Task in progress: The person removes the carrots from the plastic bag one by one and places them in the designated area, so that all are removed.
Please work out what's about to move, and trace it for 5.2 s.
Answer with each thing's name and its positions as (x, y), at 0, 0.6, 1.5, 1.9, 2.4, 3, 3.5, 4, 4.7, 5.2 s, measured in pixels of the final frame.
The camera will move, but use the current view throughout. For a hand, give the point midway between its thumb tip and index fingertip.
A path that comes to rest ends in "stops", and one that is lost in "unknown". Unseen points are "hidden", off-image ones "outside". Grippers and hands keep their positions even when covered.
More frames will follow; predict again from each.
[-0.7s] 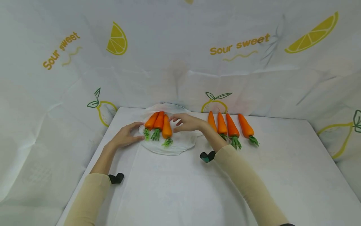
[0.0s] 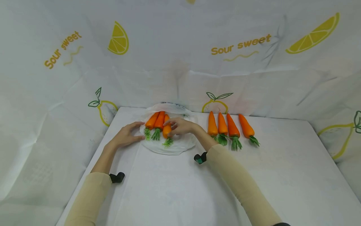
orange carrot with feathery leaves: (167, 129) (169, 128) (172, 128) (174, 126) (186, 117) (199, 127) (205, 142) (206, 149) stops
right hand: (170, 131) (170, 133) (173, 130) (177, 128) (188, 121) (202, 131) (208, 146) (209, 153) stops

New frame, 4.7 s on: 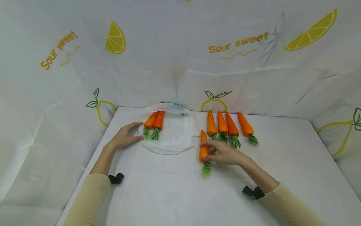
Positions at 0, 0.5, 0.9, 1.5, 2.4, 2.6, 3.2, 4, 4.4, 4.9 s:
right hand: (206, 154) (208, 154) (210, 150) (208, 148) (194, 135) (189, 131) (177, 124) (166, 122) (160, 125) (160, 124)

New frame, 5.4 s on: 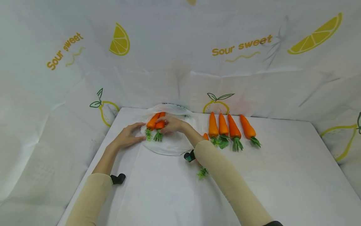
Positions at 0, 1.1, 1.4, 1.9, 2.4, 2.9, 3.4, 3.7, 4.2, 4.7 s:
red-orange carrot with dark green stalks: (161, 123) (162, 124) (162, 125) (161, 126) (163, 124) (179, 119) (206, 115) (219, 115) (225, 129) (226, 143)
right hand: (161, 127) (162, 128) (162, 128) (162, 130) (166, 130) (182, 127) (211, 122) (224, 123) (231, 136) (230, 151)

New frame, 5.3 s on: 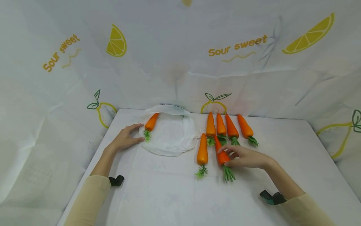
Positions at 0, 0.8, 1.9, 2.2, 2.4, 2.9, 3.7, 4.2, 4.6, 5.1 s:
red-orange carrot with dark green stalks: (222, 154) (220, 153) (216, 148) stops
right hand: (226, 160) (227, 156) (205, 139) (196, 129) (191, 127) (178, 123) (163, 122) (157, 122) (154, 124) (152, 127)

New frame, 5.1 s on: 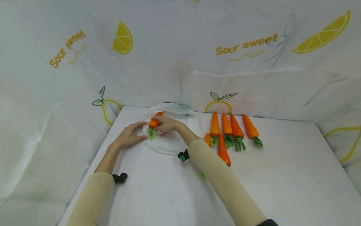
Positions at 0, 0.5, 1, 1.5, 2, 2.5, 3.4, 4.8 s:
orange carrot with feathery leaves: (155, 121) (159, 123) (161, 123) (163, 123) (167, 122) (187, 117) (237, 113) (260, 126)
right hand: (156, 125) (160, 126) (161, 127) (164, 126) (170, 127) (191, 122) (243, 118) (267, 129)

